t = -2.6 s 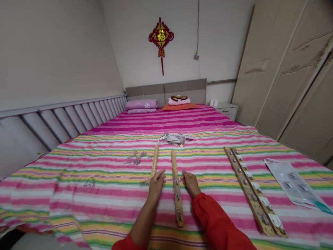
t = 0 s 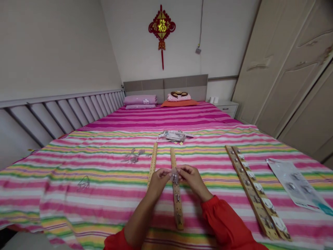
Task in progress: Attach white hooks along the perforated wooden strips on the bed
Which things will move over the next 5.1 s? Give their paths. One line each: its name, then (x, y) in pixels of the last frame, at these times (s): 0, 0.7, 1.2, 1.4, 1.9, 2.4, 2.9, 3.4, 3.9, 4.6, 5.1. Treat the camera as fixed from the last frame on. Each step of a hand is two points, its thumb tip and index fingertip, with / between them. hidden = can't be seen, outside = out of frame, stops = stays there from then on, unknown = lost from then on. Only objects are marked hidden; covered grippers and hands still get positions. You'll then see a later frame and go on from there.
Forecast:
clear adhesive hook: (175, 176) (174, 168) stops
clear adhesive hook: hidden hidden hidden hidden hidden hidden hidden hidden hidden (141, 152) (149, 153)
left hand: (173, 173)/(172, 173) (172, 166)/(171, 166) (172, 168)/(172, 169) (172, 169)/(172, 170) (171, 170)/(170, 169) (171, 170)/(170, 170) (171, 171)/(170, 170) (177, 175)/(171, 170) (176, 176)/(170, 171) (154, 160)/(155, 159) (149, 156)/(150, 153)
right hand: (177, 169)/(176, 170) (175, 163)/(176, 165) (175, 164)/(177, 166) (176, 165)/(177, 166) (175, 164)/(178, 165) (177, 163)/(179, 168) (176, 175)/(179, 169) (177, 175)/(179, 170) (178, 175)/(179, 170) (181, 171)/(181, 171) (180, 171)/(180, 170)

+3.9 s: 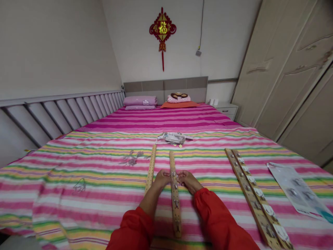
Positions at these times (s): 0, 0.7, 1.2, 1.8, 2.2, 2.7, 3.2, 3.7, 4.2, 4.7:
clear adhesive hook: hidden (140, 154) (147, 156) (145, 159) (153, 173) (165, 179) (169, 184) (170, 184) (170, 186) (171, 187)
left hand: (175, 180)/(169, 174) (153, 163)/(153, 162) (148, 158)/(148, 155) (145, 162)/(146, 157) (154, 177)/(153, 169) (166, 181)/(166, 175) (169, 186)/(167, 180) (166, 186)/(167, 177) (164, 184)/(169, 180) (162, 183)/(163, 178)
right hand: (177, 179)/(178, 174) (179, 175)/(180, 175) (179, 174)/(179, 173) (174, 186)/(174, 170) (174, 188)/(174, 170) (174, 188)/(173, 170) (173, 190)/(173, 170) (177, 180)/(176, 171) (172, 186)/(170, 179) (175, 183)/(172, 181)

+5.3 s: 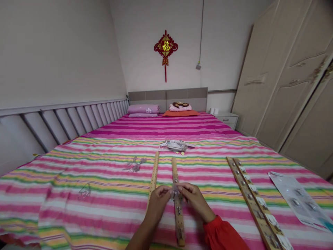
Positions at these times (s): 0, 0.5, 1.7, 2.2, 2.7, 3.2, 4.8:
clear adhesive hook: (175, 190) (175, 171) stops
left hand: (174, 190)/(173, 192) (175, 169)/(173, 170) (173, 170)/(171, 171) (173, 171)/(174, 168) (170, 169)/(171, 165) (133, 171)/(131, 170) unknown
right hand: (178, 187)/(175, 187) (177, 165)/(179, 167) (176, 166)/(177, 167) (176, 166)/(178, 167) (179, 161)/(180, 169) (180, 164)/(181, 169) (168, 200)/(169, 194)

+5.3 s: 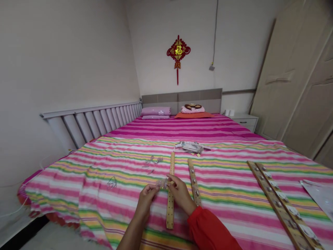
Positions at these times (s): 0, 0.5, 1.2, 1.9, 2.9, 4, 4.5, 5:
clear adhesive hook: (163, 183) (163, 188) (176, 188) (186, 189) (191, 194) (196, 188) (195, 186) hidden
left hand: (158, 187)/(156, 189) (158, 187)/(156, 190) (157, 180)/(155, 184) (183, 191)/(182, 186) (188, 189)/(184, 188) (193, 182)/(189, 182) (192, 183)/(188, 183) (193, 178)/(191, 180)
right hand: (169, 183)/(165, 175) (169, 183)/(165, 183) (177, 183)/(176, 187) (190, 184)/(188, 186) (197, 185)/(195, 190) (203, 186)/(201, 186) (199, 189)/(199, 192) unknown

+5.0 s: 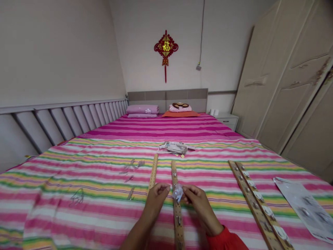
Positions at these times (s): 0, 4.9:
perforated wooden strip with hooks: (177, 203) (180, 220)

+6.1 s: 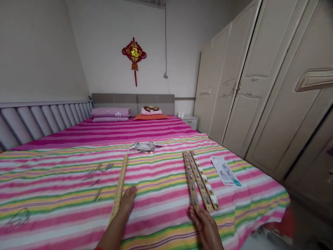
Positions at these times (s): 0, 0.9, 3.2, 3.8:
clear adhesive hook: (97, 194) (97, 194) (95, 196) (122, 201)
left hand: (136, 189)/(136, 186) (138, 192)/(139, 190) (93, 198)/(92, 203) (120, 209)/(117, 209)

